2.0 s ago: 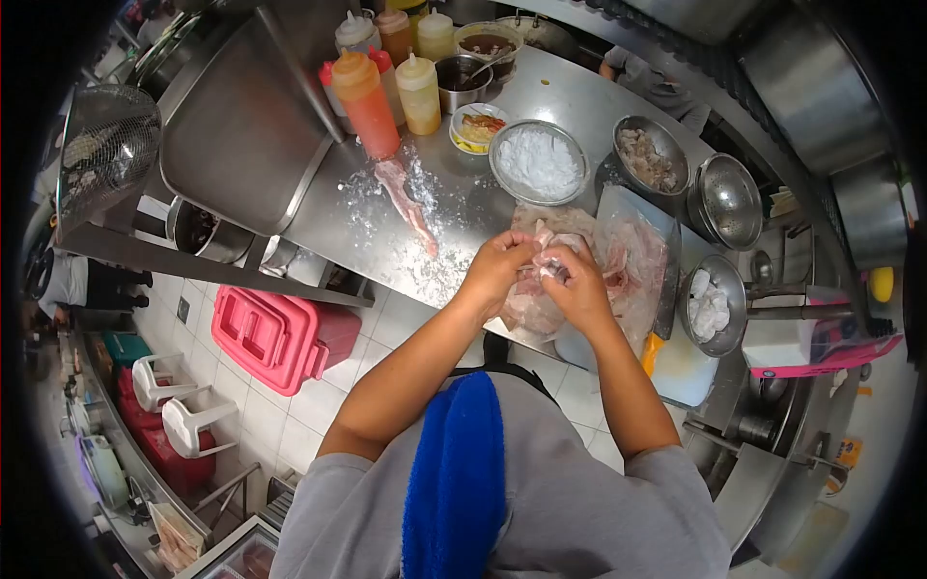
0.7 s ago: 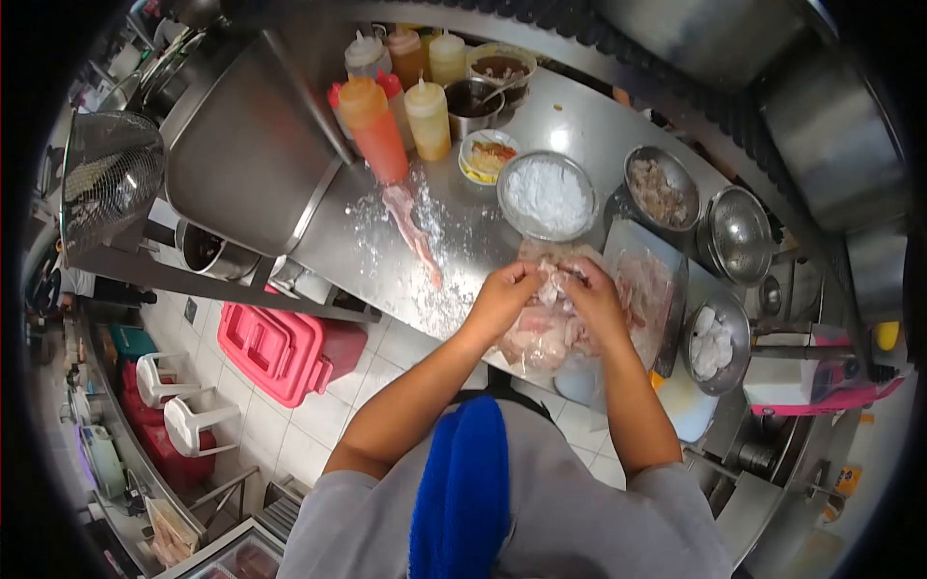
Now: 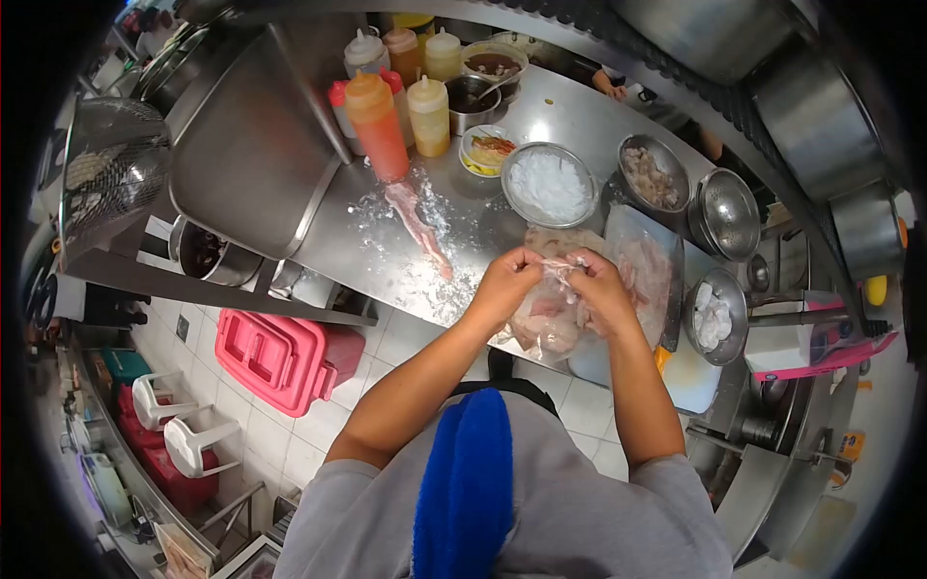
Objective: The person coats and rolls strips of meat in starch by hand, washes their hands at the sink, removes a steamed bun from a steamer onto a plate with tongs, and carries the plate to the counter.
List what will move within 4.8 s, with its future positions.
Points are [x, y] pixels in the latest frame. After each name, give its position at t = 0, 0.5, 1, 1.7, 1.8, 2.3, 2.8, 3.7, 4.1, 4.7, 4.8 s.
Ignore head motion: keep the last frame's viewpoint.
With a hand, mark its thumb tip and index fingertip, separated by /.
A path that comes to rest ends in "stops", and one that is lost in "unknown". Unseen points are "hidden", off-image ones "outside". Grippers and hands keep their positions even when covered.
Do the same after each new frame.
raw bacon strip: [555, 268] [541, 272] [553, 220] [467, 218] [468, 211] [405, 237] [378, 261] [417, 250] stops
thin scrap of bacon: hidden hidden hidden hidden hidden hidden hidden hidden [642, 287] [669, 276] [677, 268]
left hand: [540, 271]/[545, 271] [538, 258]/[540, 244] [525, 206]/[524, 200] [471, 189]/[475, 175] [467, 187]/[476, 172] [393, 199]/[402, 182] [370, 226]/[375, 212] [369, 229]/[371, 213] [412, 232]/[416, 207] [514, 245]/[518, 224] [544, 250]/[549, 228]
right hand: [566, 276]/[559, 266] [562, 231]/[555, 222] [557, 194]/[538, 208] [490, 220]/[486, 218] [489, 222]/[484, 220] [455, 286]/[447, 279] [425, 303]/[426, 294] [580, 256]/[579, 249] [648, 297]/[650, 290] [683, 277]/[681, 271] [690, 265]/[685, 258]

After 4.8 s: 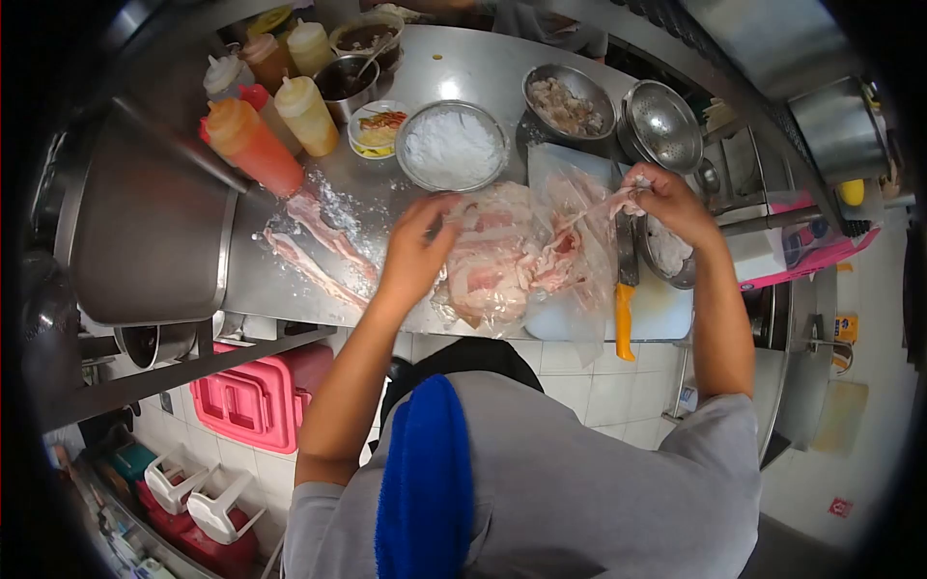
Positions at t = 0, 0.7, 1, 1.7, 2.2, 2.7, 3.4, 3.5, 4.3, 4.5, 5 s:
raw bacon strip: hidden hidden hidden [491, 239] [532, 210] [469, 223] [574, 230] [565, 232] [389, 226] [345, 217] [329, 280]
thin scrap of bacon: [617, 203] [562, 154] [590, 162] [726, 165] hidden hidden hidden hidden hidden hidden hidden
plastic pack of bacon: [524, 256] [524, 256] [524, 256] [524, 256] [521, 262] [530, 250] [533, 279] [529, 277] [510, 256] stops
left hand: [456, 227]/[456, 200] [554, 240]/[561, 228] [528, 243]/[530, 239] [469, 209]/[473, 207] [530, 195]/[523, 183] [441, 206]/[438, 200] [581, 208]/[572, 191] [575, 203]/[565, 183] [340, 196]/[348, 189] [285, 193]/[293, 185] [295, 251]/[293, 248]
right hand: [632, 196]/[624, 189] [589, 116]/[565, 109] [643, 121]/[629, 106] [752, 165]/[733, 146] [555, 253]/[542, 234] [618, 238]/[614, 229] [586, 225]/[573, 202] [577, 232]/[562, 217] [430, 262]/[420, 260] [389, 247]/[382, 245] [357, 306]/[352, 302]

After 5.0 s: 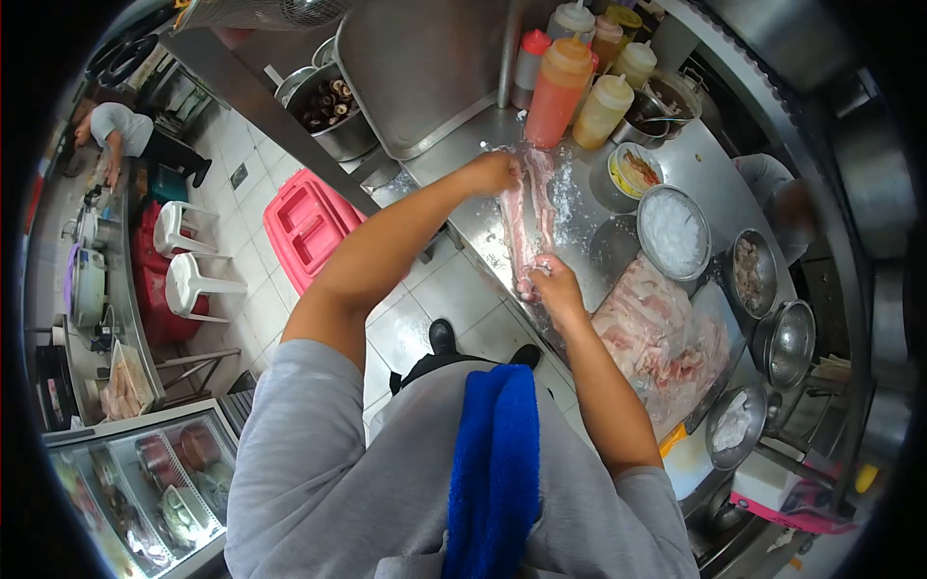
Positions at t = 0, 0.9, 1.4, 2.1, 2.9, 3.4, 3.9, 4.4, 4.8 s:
raw bacon strip: [517, 232] [513, 227] [509, 217] [509, 217] [509, 217] [509, 217] [509, 217] [509, 217] [507, 210]
raw shrimp piece: hidden hidden hidden [744, 278] [671, 249] [667, 247] [641, 211] [519, 240] [520, 244]
left hand: [518, 188]/[516, 184] [505, 180]/[501, 170] [487, 204]/[488, 179] [490, 204]/[499, 178] [491, 206]/[497, 180] [490, 207]/[495, 184] [486, 213]/[483, 186] [507, 249]/[510, 233] [509, 248]/[514, 235]
right hand: [528, 270]/[525, 264] [525, 285]/[533, 270] [688, 260]/[688, 254] [739, 289]/[740, 282] [676, 254]/[676, 241] [668, 253]/[669, 241] [640, 221]/[642, 196] [532, 253]/[529, 232] [535, 286]/[528, 272]

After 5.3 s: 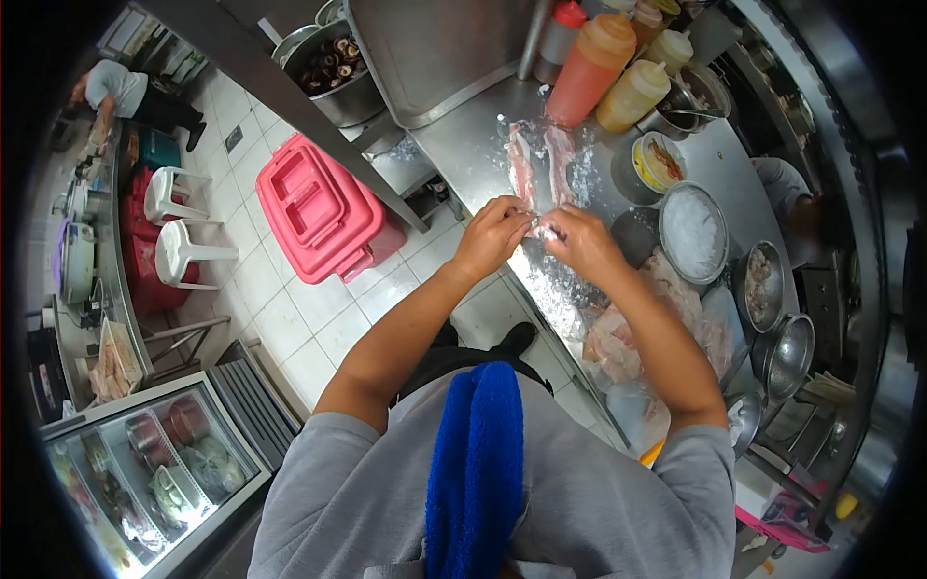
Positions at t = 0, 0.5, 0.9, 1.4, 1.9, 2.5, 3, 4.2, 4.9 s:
left hand: [525, 228]/[529, 218] [520, 227]/[532, 206] [523, 230]/[531, 208] [523, 235]/[528, 216] [522, 238]/[522, 219] [513, 232]/[524, 208] [517, 224]/[527, 199] stops
right hand: [551, 241]/[551, 225] [530, 189]/[533, 181] [548, 225]/[545, 204] [543, 244]/[538, 224] [541, 251]/[531, 227] [536, 218]/[526, 195] [686, 193]/[687, 179] [519, 144]/[514, 138] [637, 227]/[639, 197]

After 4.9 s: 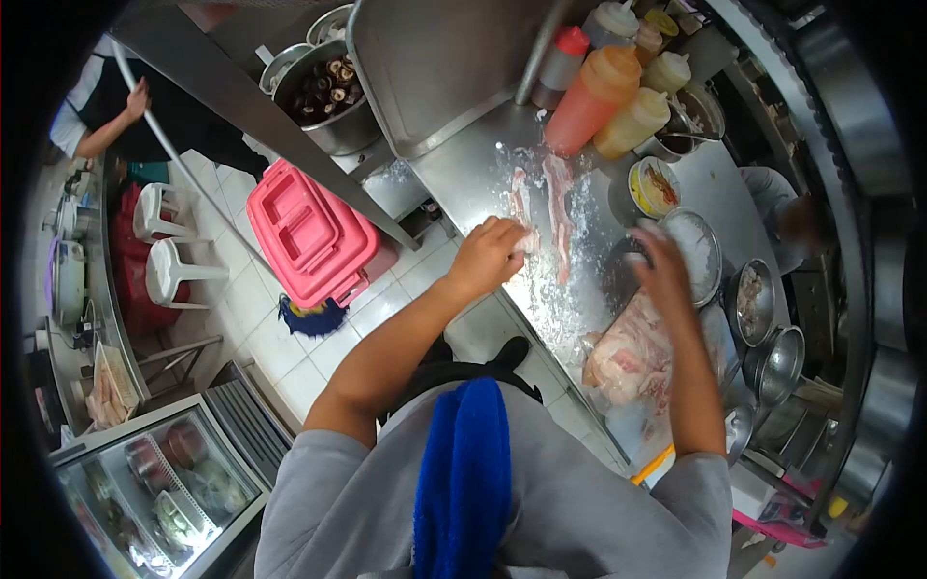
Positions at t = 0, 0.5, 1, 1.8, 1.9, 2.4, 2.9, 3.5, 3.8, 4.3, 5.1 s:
raw bacon strip: [524, 224] [524, 218] [524, 204] [529, 225] [532, 217] [525, 205] [520, 188] [526, 192] [537, 220] [569, 252] [695, 273]
left hand: [518, 253]/[526, 233] [518, 239]/[522, 219] [515, 232]/[526, 205] [515, 241]/[521, 215] [517, 242]/[526, 217] [516, 217]/[517, 194] [510, 204]/[515, 175] [492, 171]/[516, 169] [504, 189]/[543, 194] [543, 213]/[573, 225] [674, 275]/[699, 257]
right hand: [636, 260]/[638, 231] [535, 245]/[530, 221] [534, 216]/[529, 201] [536, 235]/[529, 209] [536, 226]/[530, 205] [536, 230]/[528, 206] [535, 200]/[527, 170] [538, 189]/[529, 179] [586, 239]/[583, 209] [573, 289]/[570, 254] [707, 277]/[704, 264]

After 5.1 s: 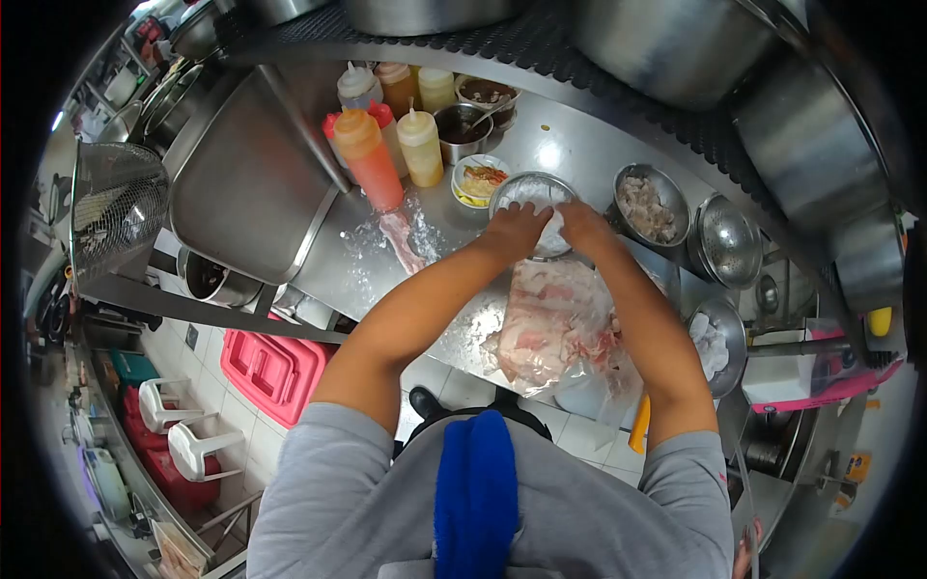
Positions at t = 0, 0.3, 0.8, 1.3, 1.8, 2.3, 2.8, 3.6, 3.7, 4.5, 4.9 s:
raw bacon strip: [550, 224] [538, 229] [522, 222] [525, 222] [536, 219] [534, 217] [534, 219] [542, 213] [528, 213] [528, 213] [526, 226]
left hand: [528, 240]/[542, 209] [474, 243]/[469, 217] [411, 328]/[410, 317] [466, 262]/[475, 262] [521, 183]/[550, 200] [525, 180]/[556, 200] [521, 178]/[550, 199] [542, 217]/[534, 197] [496, 231]/[487, 212] [404, 379]/[400, 365] [395, 392]/[390, 377]
right hand: [564, 219]/[558, 210] [549, 223]/[547, 216] [520, 238]/[521, 214] [525, 240]/[528, 212] [539, 235]/[542, 195] [547, 229]/[544, 194] [547, 235]/[539, 205] [548, 233]/[545, 212] [532, 236]/[527, 220] [529, 239]/[521, 216] [528, 243]/[518, 218]

